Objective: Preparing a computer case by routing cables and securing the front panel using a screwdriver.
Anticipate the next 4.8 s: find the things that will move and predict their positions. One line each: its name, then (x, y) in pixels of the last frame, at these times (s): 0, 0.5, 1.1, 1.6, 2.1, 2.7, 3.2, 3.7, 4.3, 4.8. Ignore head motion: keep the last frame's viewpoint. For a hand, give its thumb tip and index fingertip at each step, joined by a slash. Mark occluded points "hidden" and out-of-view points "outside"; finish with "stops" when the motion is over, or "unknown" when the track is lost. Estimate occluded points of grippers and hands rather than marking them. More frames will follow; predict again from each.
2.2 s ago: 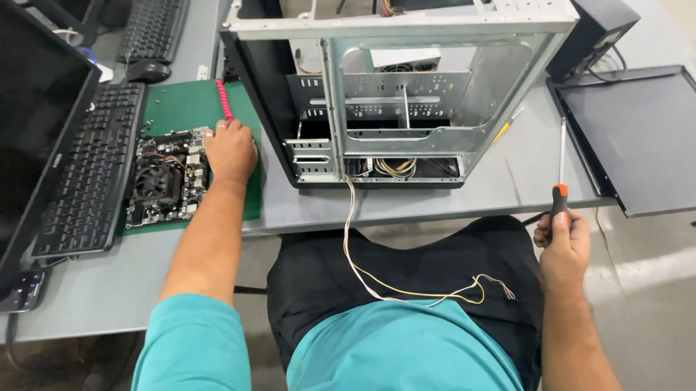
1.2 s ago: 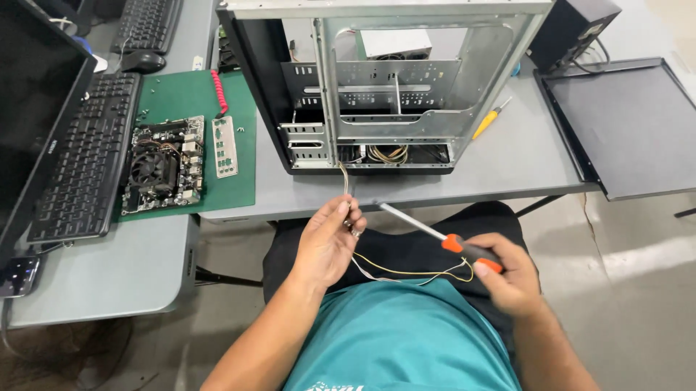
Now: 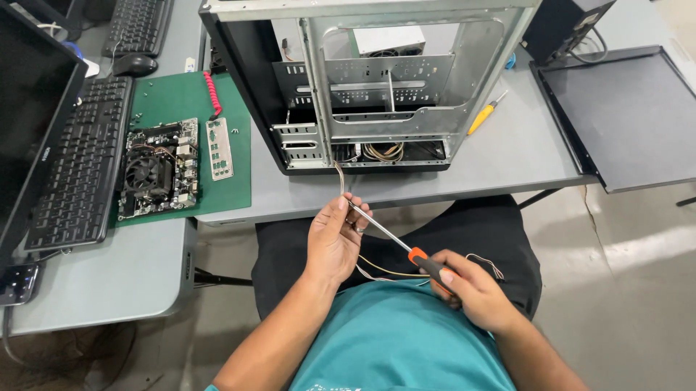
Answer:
orange and black screwdriver: (414, 254) (434, 239) (548, 200) (530, 186) (506, 165) (500, 156) (498, 153) (496, 154) (487, 155) (491, 148)
small silver screw: (348, 200) (372, 182) (455, 178) (457, 170) (443, 162) (444, 161) (444, 159) (443, 161) hidden hidden
left hand: (342, 200)/(351, 199) (414, 238)/(421, 228) (429, 172)/(428, 159) (430, 174)/(430, 167) (433, 175)/(437, 163) stops
right hand: (442, 271)/(427, 275) (462, 256)/(443, 259) (592, 204)/(592, 198) (557, 188)/(563, 181) (529, 156)/(539, 158) (510, 143)/(526, 145) (508, 137)/(524, 141) (504, 139)/(522, 139) (488, 161)/(531, 149) (498, 155)/(533, 125)

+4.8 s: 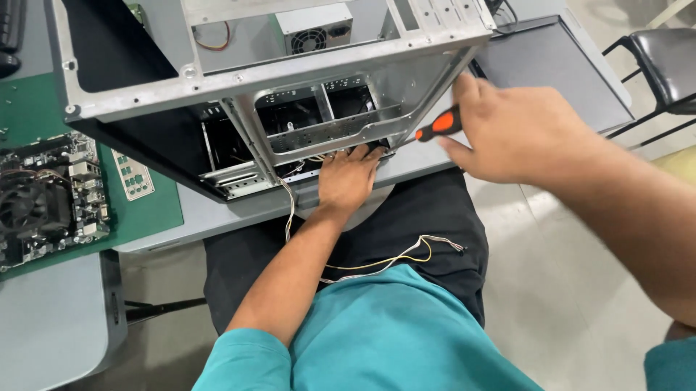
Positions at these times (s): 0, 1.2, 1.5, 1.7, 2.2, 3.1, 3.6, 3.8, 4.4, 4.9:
orange and black screwdriver: (432, 129) (406, 139) (413, 139) (408, 140) (404, 128) (414, 138) (413, 118) (409, 116) (407, 133) (409, 122)
right hand: (439, 137)/(468, 101) (397, 121)/(444, 120) (421, 137)/(422, 104) (403, 125)/(454, 124) (411, 136)/(427, 108) (411, 139)/(442, 109) (415, 129)/(432, 100) (402, 125)/(432, 100) (421, 141)/(426, 109) (409, 129)/(437, 105)

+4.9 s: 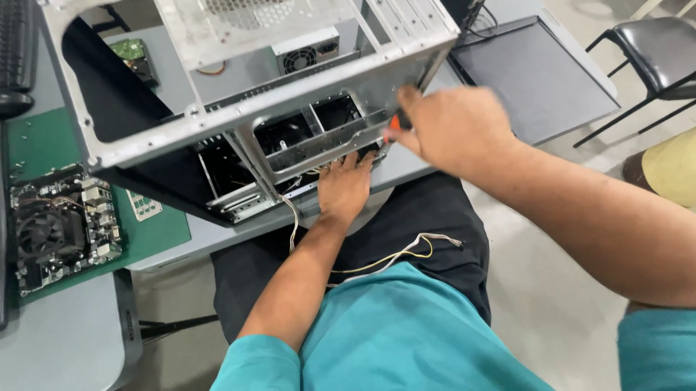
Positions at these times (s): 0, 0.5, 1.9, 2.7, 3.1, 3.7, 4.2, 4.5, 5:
orange and black screwdriver: (395, 125) (404, 119) (405, 116) (460, 197) (484, 182) (453, 202) (448, 199) (445, 197) (432, 201)
left hand: (365, 170)/(371, 154) (364, 169)/(371, 154) (363, 169)/(369, 151) (353, 207)/(355, 202) (131, 169)/(130, 158) (148, 161)/(145, 164) (139, 161)/(137, 170) (131, 166)/(134, 155) (234, 252)/(240, 242)
right hand: (395, 131)/(420, 107) (394, 131)/(425, 110) (394, 130)/(422, 109) (504, 160)/(494, 181) (524, 154)/(504, 174) (491, 177)/(483, 208) (485, 175)/(471, 200) (484, 176)/(463, 200) (470, 178)/(445, 199)

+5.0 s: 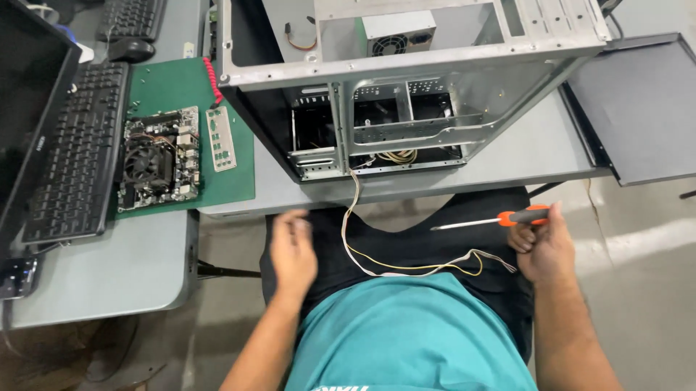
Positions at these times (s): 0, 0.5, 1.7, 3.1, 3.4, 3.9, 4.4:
orange and black screwdriver: (505, 218) (451, 222) (441, 223) (410, 224) (392, 222) (365, 186) (314, 173)
small silver screw: hidden (377, 223) (366, 214) (345, 204) (322, 198) (299, 195) (283, 196)
left hand: (298, 221)/(304, 213) (370, 221)/(376, 214) (363, 210)/(373, 210) (342, 200)/(352, 198) (341, 200)/(352, 197) (295, 195)/(279, 175) (306, 191)/(292, 177)
right hand: (556, 203)/(520, 220) (506, 214)/(485, 212) (489, 225)/(473, 212) (443, 234)/(431, 223) (423, 237)/(414, 222) (385, 190)/(383, 166) (316, 179)/(319, 157)

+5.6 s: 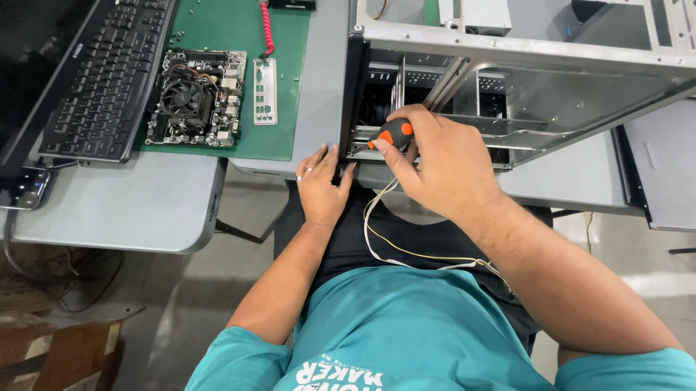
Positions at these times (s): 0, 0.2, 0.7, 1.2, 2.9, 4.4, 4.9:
orange and black screwdriver: (386, 137) (385, 137) (382, 135) (373, 145) (384, 114) (397, 133) (399, 125)
open metal computer case: (495, 74) (495, 74) (495, 74) (495, 74) (535, 81) stops
left hand: (353, 164)/(337, 147) (354, 163)/(337, 147) (354, 164)/(337, 147) (354, 164)/(337, 147) (430, 25)/(407, 39) (454, 24)/(425, 56) (455, 27)/(425, 58)
right hand: (383, 143)/(391, 123) (382, 144)/(389, 123) (378, 143)/(389, 125) (381, 161)/(387, 118) (378, 124)/(401, 94) (386, 138)/(416, 114) (374, 132)/(414, 119)

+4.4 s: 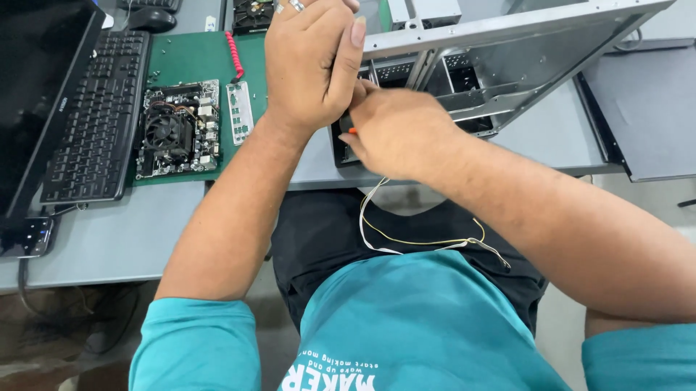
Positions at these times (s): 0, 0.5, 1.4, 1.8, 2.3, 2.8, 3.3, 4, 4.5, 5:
open metal computer case: (468, 63) (466, 65) (466, 64) (464, 65) (464, 64) (465, 66) (461, 64) (459, 67) (465, 49) (469, 47)
right hand: (340, 135)/(365, 109) (327, 132)/(364, 114) (333, 133)/(349, 105) (339, 137)/(349, 105) (342, 133)/(359, 110) (335, 126)/(368, 115) (343, 139)/(364, 113) (328, 135)/(361, 124) (331, 128)/(357, 100) (345, 138)/(366, 106)

